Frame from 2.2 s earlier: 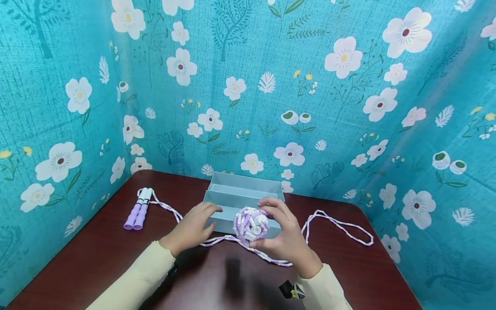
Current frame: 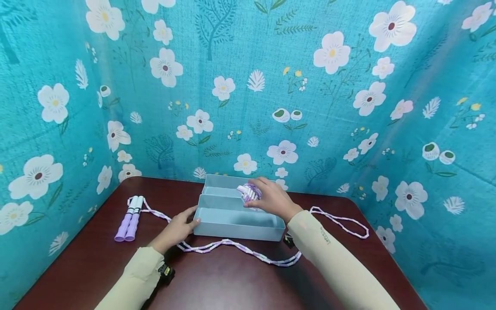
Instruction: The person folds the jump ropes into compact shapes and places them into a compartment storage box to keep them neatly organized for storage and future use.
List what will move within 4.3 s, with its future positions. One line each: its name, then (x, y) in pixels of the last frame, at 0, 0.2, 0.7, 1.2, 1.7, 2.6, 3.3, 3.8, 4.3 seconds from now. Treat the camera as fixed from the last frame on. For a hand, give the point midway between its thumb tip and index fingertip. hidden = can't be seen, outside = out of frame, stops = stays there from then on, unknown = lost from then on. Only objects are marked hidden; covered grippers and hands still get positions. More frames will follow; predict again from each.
purple and white beaded jump rope: (250, 193) (247, 189) (239, 182) (236, 180) (236, 184) (235, 186) (234, 190) (235, 190) (241, 192)
right hand: (250, 194) (247, 190) (240, 183) (238, 181) (238, 186) (238, 189) (240, 189) (241, 190) (251, 186)

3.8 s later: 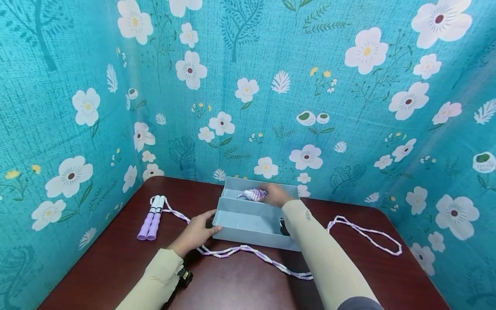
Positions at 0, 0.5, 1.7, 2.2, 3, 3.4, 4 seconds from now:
purple and white beaded jump rope: (154, 215) (154, 215) (154, 215) (154, 215) (162, 211) (160, 215) (178, 202)
left hand: (223, 218) (223, 218) (215, 218) (188, 211) (164, 222) (157, 225) (169, 207)
right hand: (262, 195) (272, 191) (294, 202) (295, 211) (291, 214) (292, 216) (292, 219)

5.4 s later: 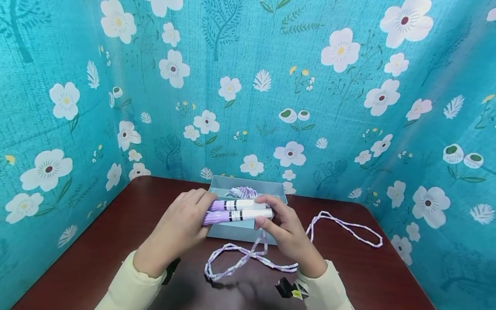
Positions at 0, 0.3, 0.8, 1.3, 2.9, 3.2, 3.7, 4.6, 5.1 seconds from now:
purple and white beaded jump rope: (235, 211) (233, 212) (222, 198) (173, 173) (232, 217) (238, 234) (245, 227) (233, 192) (214, 181)
left hand: (218, 210) (217, 213) (208, 200) (168, 180) (226, 206) (238, 214) (240, 207) (231, 183) (214, 173)
right hand: (260, 212) (258, 211) (265, 217) (293, 229) (262, 214) (259, 200) (258, 195) (233, 252) (246, 274)

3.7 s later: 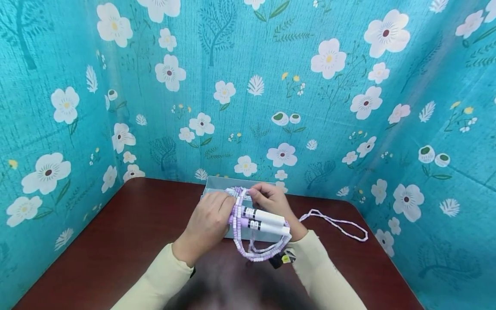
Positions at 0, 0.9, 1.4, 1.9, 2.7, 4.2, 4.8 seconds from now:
purple and white beaded jump rope: (251, 220) (241, 195) (226, 184) (218, 181) (230, 208) (233, 218) (226, 198)
left hand: (238, 206) (229, 183) (213, 174) (203, 174) (218, 197) (221, 200) (210, 188)
right hand: (254, 195) (231, 249) (243, 269) (239, 290) (254, 215) (243, 206) (237, 229)

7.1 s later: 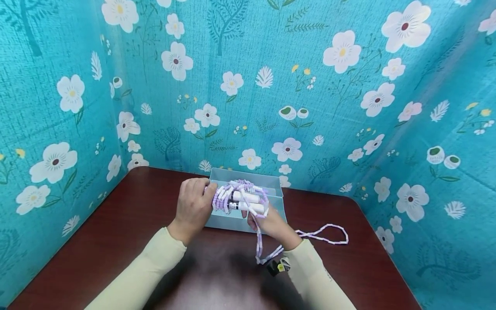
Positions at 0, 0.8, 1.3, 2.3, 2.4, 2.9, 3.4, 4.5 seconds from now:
purple and white beaded jump rope: (235, 200) (217, 179) (214, 180) (225, 194) (226, 196) (236, 218) (239, 222) (227, 191)
left hand: (220, 188) (202, 172) (197, 174) (210, 187) (212, 188) (222, 201) (223, 202) (210, 182)

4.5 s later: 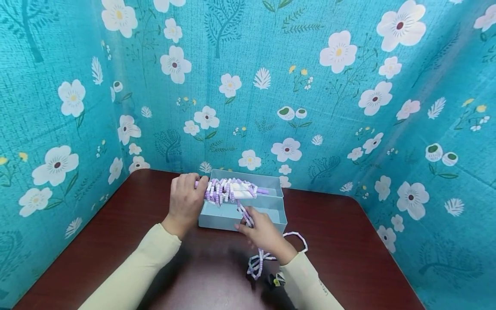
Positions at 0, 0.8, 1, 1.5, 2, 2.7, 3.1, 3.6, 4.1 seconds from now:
purple and white beaded jump rope: (226, 191) (230, 194) (232, 197) (231, 196) (235, 202) (246, 212) (245, 212) (232, 194) (222, 186)
left hand: (209, 182) (212, 188) (216, 190) (213, 194) (217, 193) (227, 196) (227, 195) (214, 188) (202, 184)
right hand: (239, 221) (250, 215) (250, 213) (250, 218) (259, 203) (264, 198) (260, 207) (254, 215) (260, 233)

